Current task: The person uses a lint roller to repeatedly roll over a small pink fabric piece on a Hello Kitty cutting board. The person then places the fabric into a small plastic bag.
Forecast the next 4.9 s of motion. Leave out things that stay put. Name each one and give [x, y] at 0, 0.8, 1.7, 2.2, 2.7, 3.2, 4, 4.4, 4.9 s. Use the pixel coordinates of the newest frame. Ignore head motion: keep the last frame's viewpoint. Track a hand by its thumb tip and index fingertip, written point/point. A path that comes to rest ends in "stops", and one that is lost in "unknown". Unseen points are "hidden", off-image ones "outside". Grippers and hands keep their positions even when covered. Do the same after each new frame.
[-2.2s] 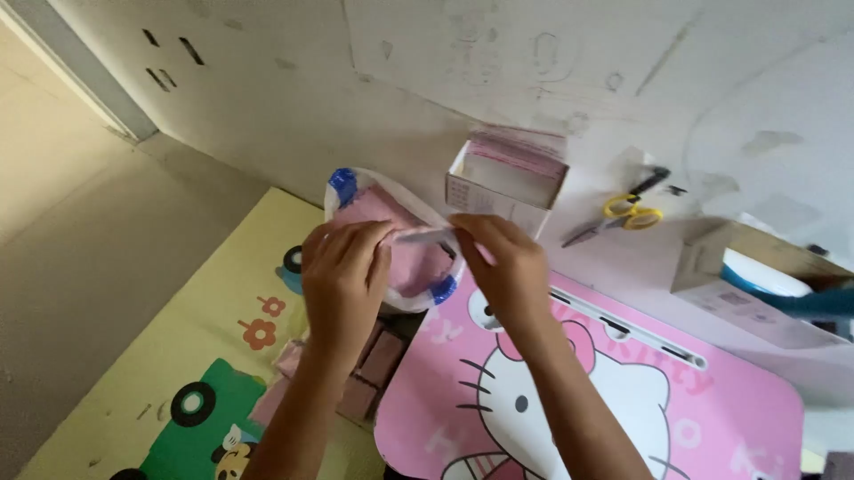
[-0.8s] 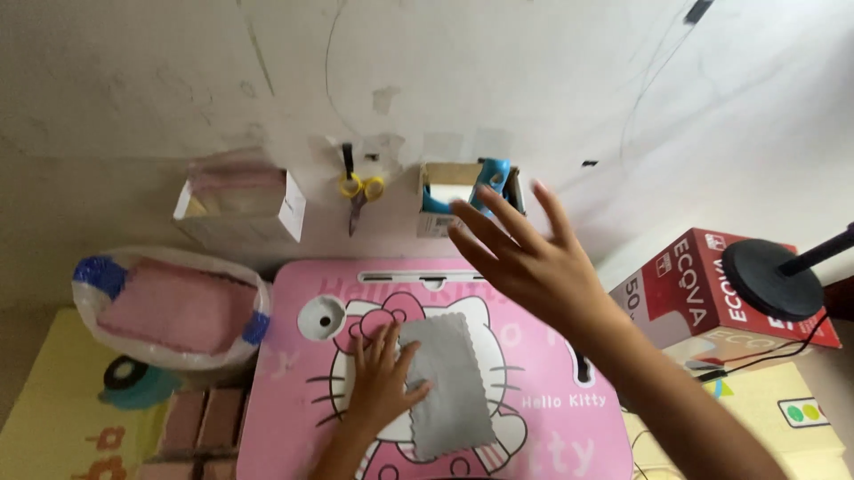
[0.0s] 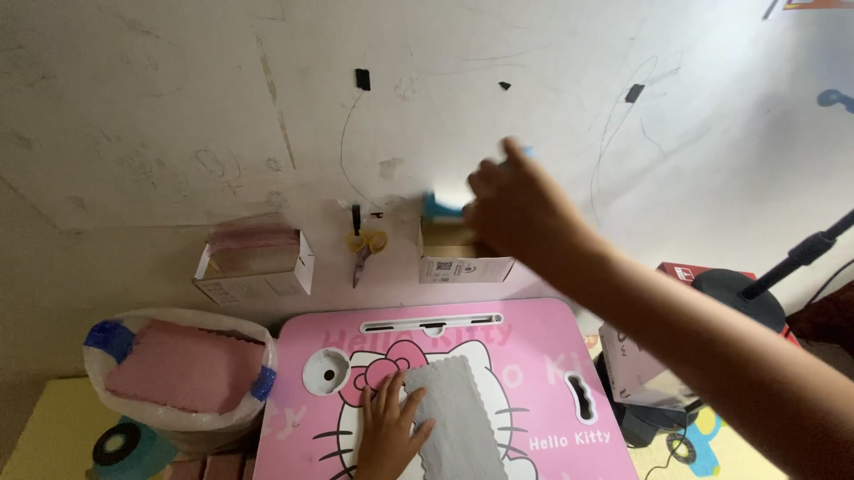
blue lint roller: [456, 205] outside outside [466, 379] [498, 473] [454, 456] [463, 441] [429, 377] outside
left hand: [431, 420]/[423, 388] [421, 415]/[420, 380] [418, 404]/[418, 377] [415, 406]/[415, 379] [416, 405]/[415, 378] [417, 406]/[415, 378] [410, 403]/[411, 376] [382, 388]/[392, 363] [416, 407]/[414, 380]
right hand: [485, 216]/[487, 220] outside outside [472, 409]/[457, 404] outside [490, 474]/outside [487, 479]/[470, 475] [449, 403]/[434, 400] outside

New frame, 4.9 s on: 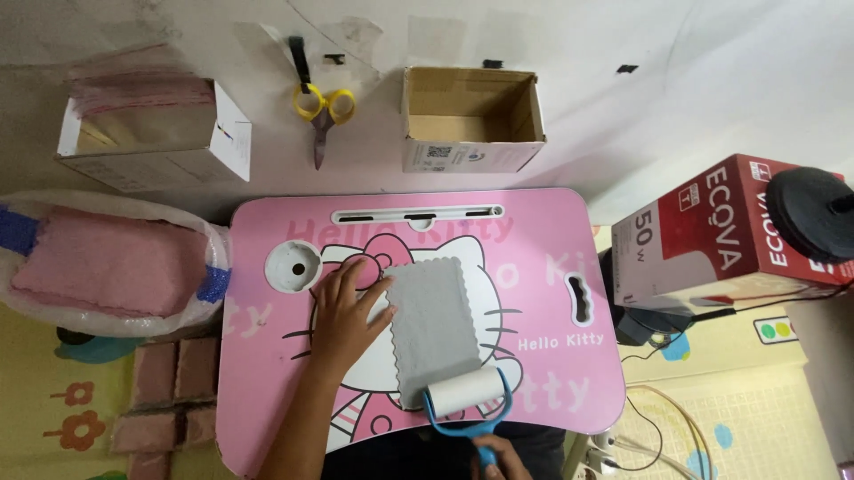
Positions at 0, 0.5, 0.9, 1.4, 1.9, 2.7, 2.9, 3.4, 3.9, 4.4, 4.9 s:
blue lint roller: [470, 404] [448, 269] [474, 392] [419, 292] [460, 379] [444, 300] [466, 374] [421, 377] [463, 412] [410, 302] [452, 381]
left hand: [392, 306]/[390, 278] [390, 306]/[386, 279] [389, 305]/[385, 278] [364, 289]/[370, 273] [384, 302]/[384, 281] [382, 301]/[382, 280] [385, 302]/[382, 280] [389, 308]/[382, 282] [388, 308]/[379, 282] [358, 293]/[367, 271] [383, 305]/[382, 287]
right hand: [486, 459]/[474, 438] [451, 307]/[441, 292] [491, 438]/[477, 432] [437, 321]/[421, 315] [482, 426]/[465, 415] [449, 338]/[437, 328] [484, 414]/[466, 413] [454, 391]/[444, 400] [496, 447]/[482, 447] [424, 335]/[411, 331] [474, 424]/[460, 417]

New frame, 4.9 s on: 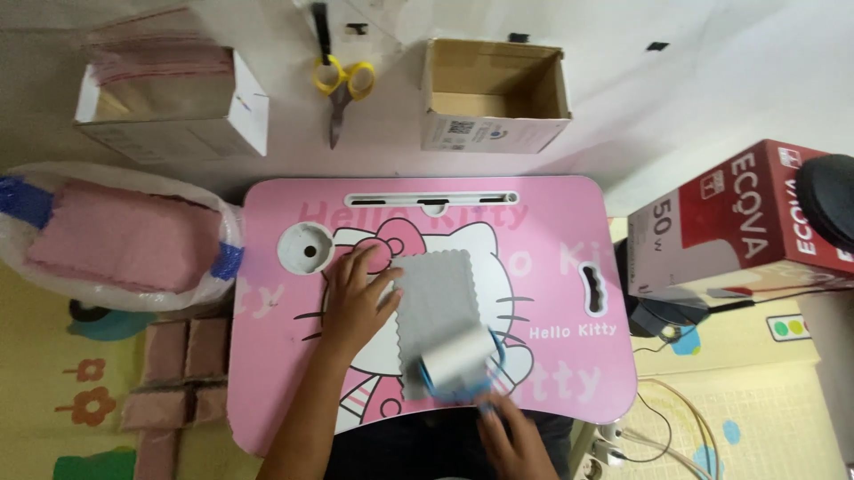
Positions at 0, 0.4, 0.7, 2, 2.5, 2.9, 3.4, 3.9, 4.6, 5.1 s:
blue lint roller: [464, 368] [468, 361] [449, 262] [574, 81] [484, 82] [503, 90] stops
left hand: [398, 289]/[398, 271] [400, 289]/[402, 270] [398, 289]/[397, 273] [397, 286]/[396, 271] [396, 286]/[395, 269] [395, 284]/[394, 272] [395, 272]/[391, 248] [393, 261]/[395, 260] [395, 253]/[398, 249] [403, 248]/[408, 245]
right hand: [488, 410]/[473, 403] [477, 406]/[459, 392] [457, 295]/[446, 282] [634, 165]/[654, 106] [556, 50]/[550, 108] [439, 271]/[401, 270] [465, 275]/[464, 240] [470, 260]/[462, 252] [470, 254]/[469, 250] [479, 247]/[479, 242]

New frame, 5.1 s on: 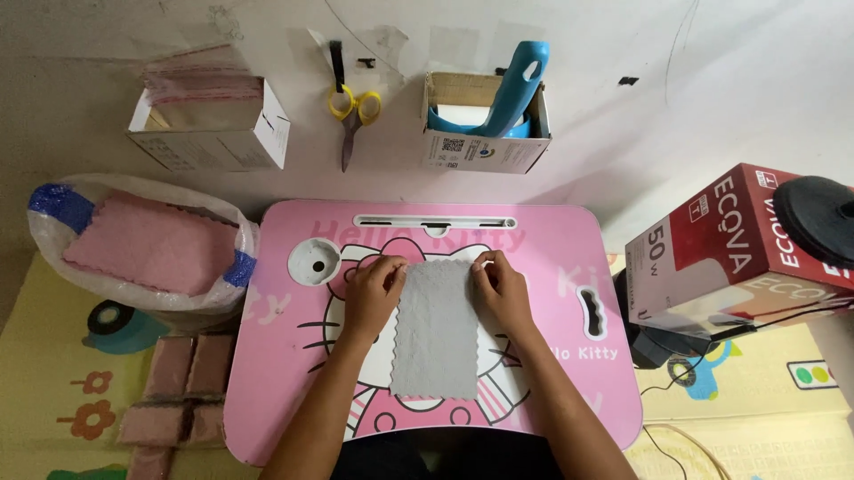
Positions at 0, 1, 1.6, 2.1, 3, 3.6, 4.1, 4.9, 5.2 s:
blue lint roller: [488, 117] [488, 117] [488, 117] [488, 117] [488, 117] [488, 117] [453, 113] [521, 53] [566, 273]
left hand: [403, 265]/[407, 262] [406, 288]/[405, 283] [388, 350]/[400, 352] [390, 358]/[400, 360] [388, 348]/[406, 340] [429, 359]/[422, 302] [425, 348]/[418, 297] stops
right hand: [476, 269]/[477, 265] [485, 301]/[485, 293] [485, 377]/[483, 366] [485, 384]/[484, 367] [459, 399]/[448, 381] [480, 288]/[453, 273] [505, 116]/[492, 126] [581, 88]/[604, 100] [621, 334]/[618, 291]

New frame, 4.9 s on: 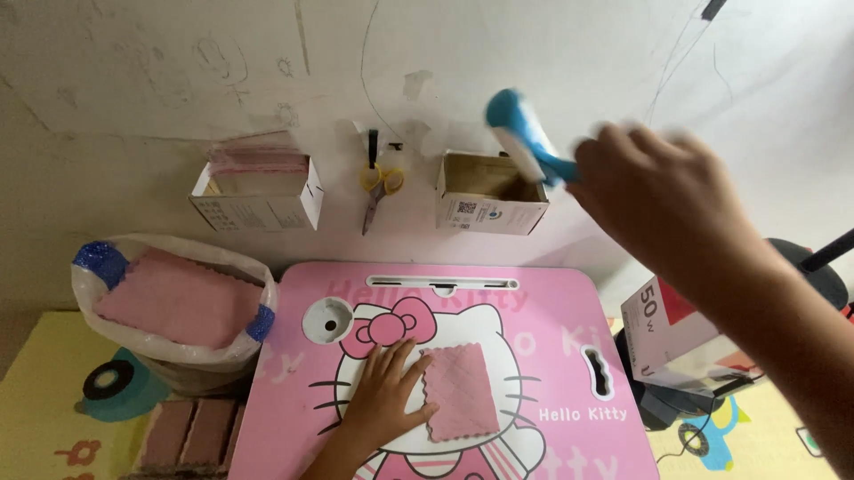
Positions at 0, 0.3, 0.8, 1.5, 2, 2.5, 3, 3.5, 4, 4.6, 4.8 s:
blue lint roller: [526, 141] [573, 330] [500, 441] [484, 400] [478, 421] [464, 411] [476, 422] [461, 378] [485, 427] [498, 419] [515, 455]
left hand: [437, 404]/[431, 357] [437, 409]/[430, 357] [435, 402]/[430, 351] [427, 391]/[429, 349] [429, 389]/[428, 350] [420, 386]/[428, 354] [423, 383]/[423, 348] [411, 375]/[420, 343] [426, 402]/[429, 353] stops
right hand: [579, 167]/[598, 176] [633, 385]/[624, 343] outside/[518, 468] [508, 442]/[495, 417] [521, 450]/[498, 431] [503, 444]/[485, 426] [500, 473]/[488, 443] [484, 421]/[474, 392] [491, 479]/[484, 466] [526, 465]/[515, 458] outside

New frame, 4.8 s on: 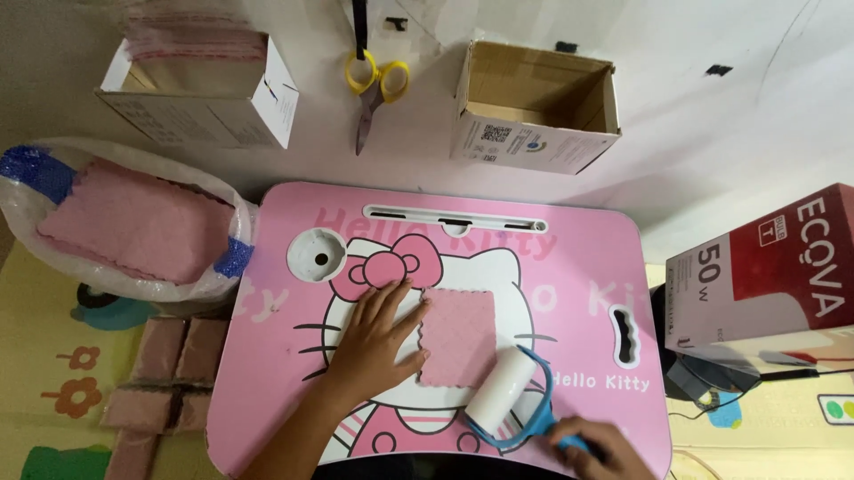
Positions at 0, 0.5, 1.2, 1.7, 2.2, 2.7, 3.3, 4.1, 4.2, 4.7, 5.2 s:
blue lint roller: [515, 401] [441, 366] [439, 361] [498, 403] [452, 301] [485, 404] [485, 322] [573, 352] [572, 351] [567, 350] [564, 349]
left hand: [426, 351]/[429, 300] [406, 322]/[422, 292] [404, 322]/[423, 293] [426, 343]/[431, 302] [392, 317]/[407, 281] [424, 344]/[431, 305] [425, 343]/[423, 308] [455, 334]/[484, 326] [465, 332]/[498, 327] [482, 336]/[491, 331] [471, 319]/[483, 327]
right hand: [572, 452]/[551, 446] [502, 387]/[476, 391] [496, 386]/[471, 390] [534, 461]/[520, 451] [471, 345]/[456, 339] outside/[486, 452] [488, 383]/[476, 356] [569, 421]/[568, 393] [572, 418]/[569, 390] [567, 417]/[563, 390] [565, 415]/[561, 387]

